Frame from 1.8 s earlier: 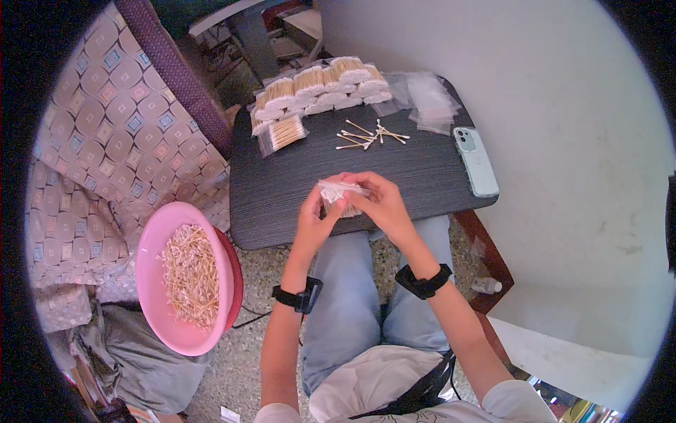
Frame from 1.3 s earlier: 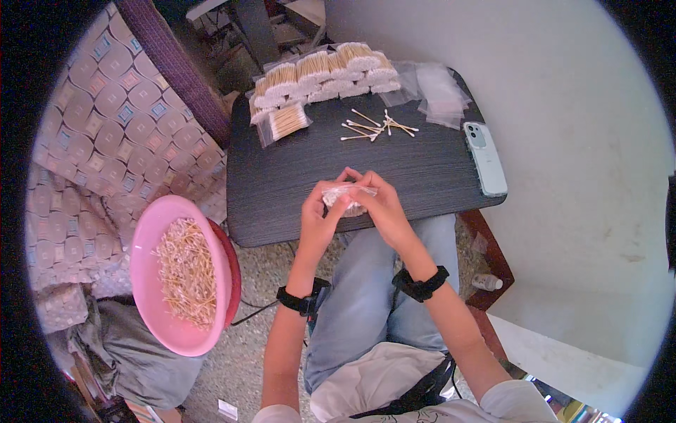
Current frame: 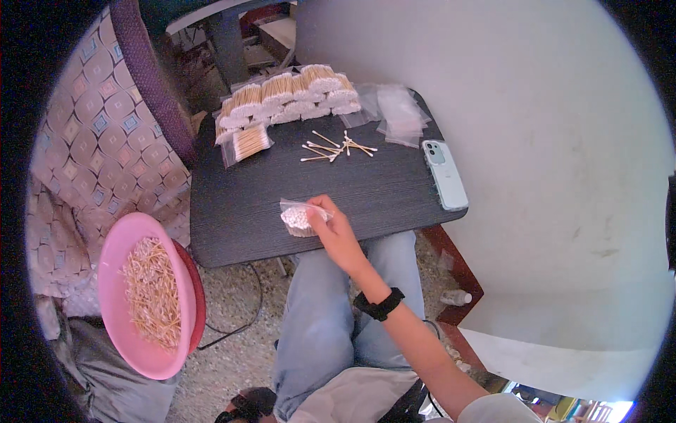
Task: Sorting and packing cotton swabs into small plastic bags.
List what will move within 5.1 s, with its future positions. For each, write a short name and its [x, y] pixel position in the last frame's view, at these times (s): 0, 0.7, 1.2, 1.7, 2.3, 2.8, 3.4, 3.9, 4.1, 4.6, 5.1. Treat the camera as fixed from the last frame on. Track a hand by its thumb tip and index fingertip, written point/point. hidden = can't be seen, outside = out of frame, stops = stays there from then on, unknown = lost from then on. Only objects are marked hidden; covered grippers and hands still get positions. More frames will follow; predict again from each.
clear zip bag of cotton swabs: [301, 219] [307, 217] [306, 216] [281, 193] stops
right hand: [309, 210]/[307, 208] [314, 210]/[310, 208] [316, 208]/[311, 208] [376, 227]/[309, 236] [557, 408]/outside unknown

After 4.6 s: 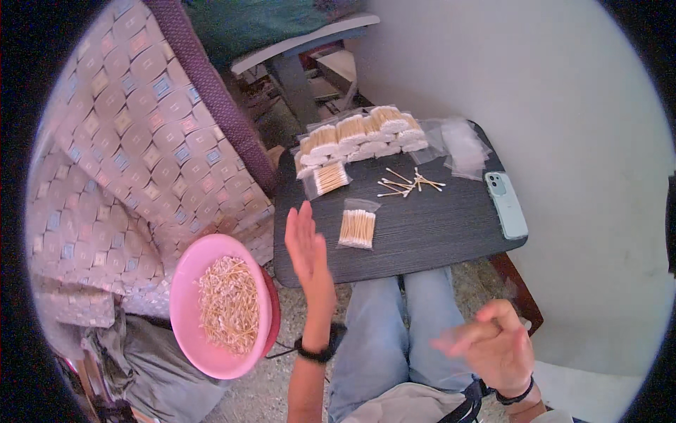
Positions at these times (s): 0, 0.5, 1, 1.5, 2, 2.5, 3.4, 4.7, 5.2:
clear zip bag of cotton swabs: [357, 226] [357, 226] [357, 226] [357, 226] [357, 226] [357, 226] [357, 226] hidden [333, 211]
small bunch of loose cotton swabs: [410, 184] [410, 184] [410, 184] [410, 184] [410, 184] [410, 184] [410, 184] [390, 183] [401, 198]
left hand: [317, 237]/[292, 211] outside unknown
right hand: [523, 341]/[482, 323] outside outside/[495, 422] outside outside outside [613, 304]/[595, 323] [395, 193]/[382, 176] [414, 213]/[413, 182]

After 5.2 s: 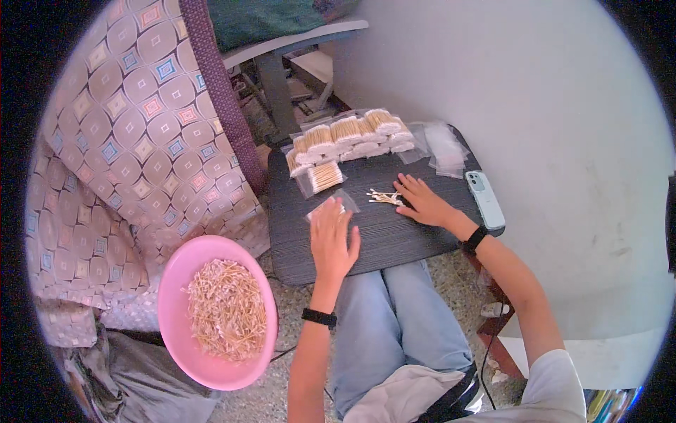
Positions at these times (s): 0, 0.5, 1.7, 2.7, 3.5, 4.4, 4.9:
small bunch of loose cotton swabs: [389, 198] [390, 210] [391, 221] [389, 223] [389, 221] [389, 222] [393, 218]
left hand: [355, 229]/[351, 212] [385, 224]/[384, 200] [390, 224]/[384, 198] [399, 230]/[391, 205] [393, 225]/[393, 206] [391, 222]/[386, 203] [386, 223]/[393, 208]
right hand: [398, 211]/[396, 183] [402, 218]/[396, 200] [405, 222]/[393, 210] [404, 220]/[398, 207] [404, 219]/[399, 206] [400, 224]/[395, 211] [401, 223]/[396, 212]

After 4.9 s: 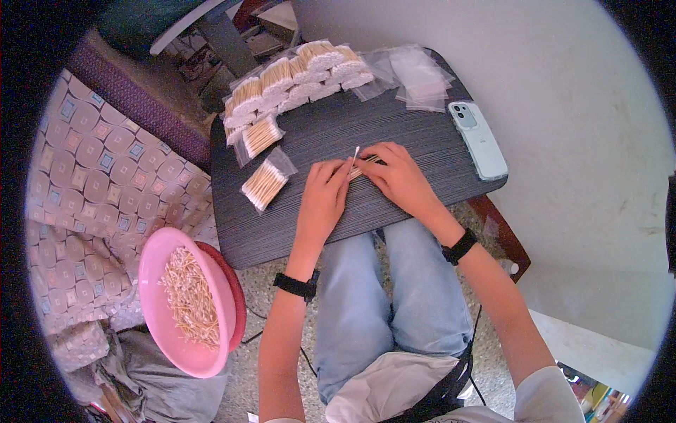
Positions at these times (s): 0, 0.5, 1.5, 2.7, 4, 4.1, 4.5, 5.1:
left hand: [347, 178]/[352, 158] [351, 185]/[359, 165] [349, 187]/[344, 151] [347, 184]/[344, 166] [352, 180]/[350, 171] [351, 181]/[350, 169] [346, 179]/[345, 158] [340, 171]/[341, 168]
right hand: [368, 176]/[359, 162] [367, 175]/[358, 152] [360, 182]/[352, 139] [359, 180]/[355, 169] [360, 171]/[358, 166] [356, 169]/[356, 163] [354, 179]/[345, 149] [351, 184]/[353, 177]

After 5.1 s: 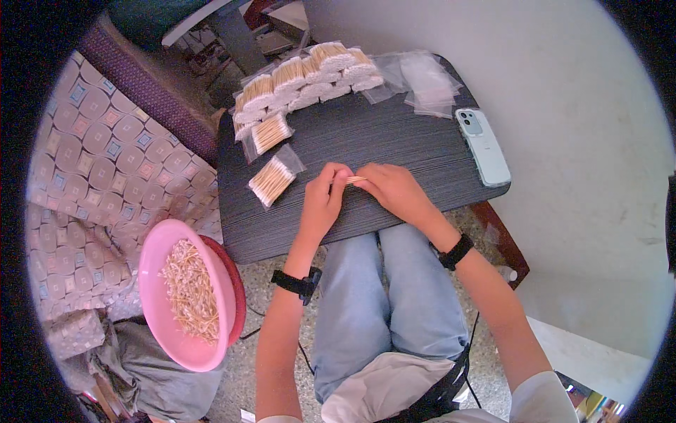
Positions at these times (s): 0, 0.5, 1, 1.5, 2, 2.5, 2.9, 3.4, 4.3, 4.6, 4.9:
clear zip bag of cotton swabs: [274, 179] [274, 179] [275, 174] [293, 173] [310, 179] [319, 178] [325, 175] [321, 175] [322, 173] stops
left hand: [347, 172]/[347, 169] [348, 175]/[344, 147] [312, 170]/[284, 153] [314, 177]/[310, 176] [320, 187]/[322, 176] [327, 185]/[326, 160] [335, 185]/[325, 158] [330, 183]/[326, 158] [324, 180]/[322, 150] [333, 185]/[332, 154] [350, 190]/[336, 151]

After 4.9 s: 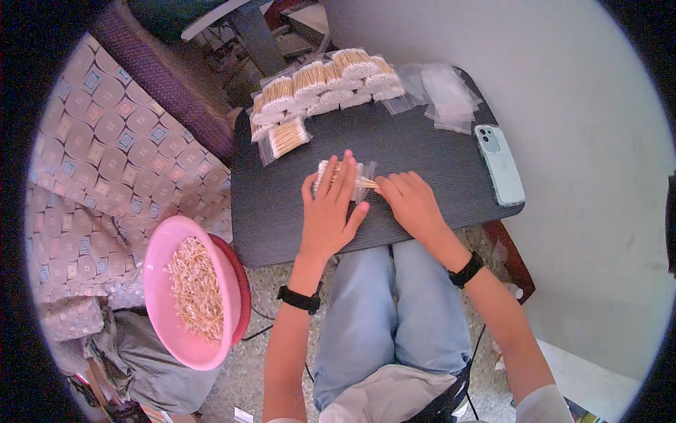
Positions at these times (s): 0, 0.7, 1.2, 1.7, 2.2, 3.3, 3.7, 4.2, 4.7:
clear zip bag of cotton swabs: [341, 179] [341, 181] [340, 177] [342, 179] [345, 179] [339, 171] [339, 171] [351, 167] [343, 187]
left hand: [366, 201]/[354, 161] [361, 201]/[349, 161] [355, 196]/[355, 186] [351, 190]/[354, 176] [338, 176]/[334, 170] [356, 191]/[345, 161] [351, 191]/[346, 161] [349, 189]/[350, 159] [363, 195]/[333, 166]
right hand: [379, 195]/[380, 184] [379, 196]/[377, 184] [376, 201]/[372, 187] [372, 193]/[372, 185] [375, 187]/[377, 183] [370, 193]/[369, 184] [367, 186]/[377, 164] [355, 179]/[371, 150] [362, 183]/[349, 166]

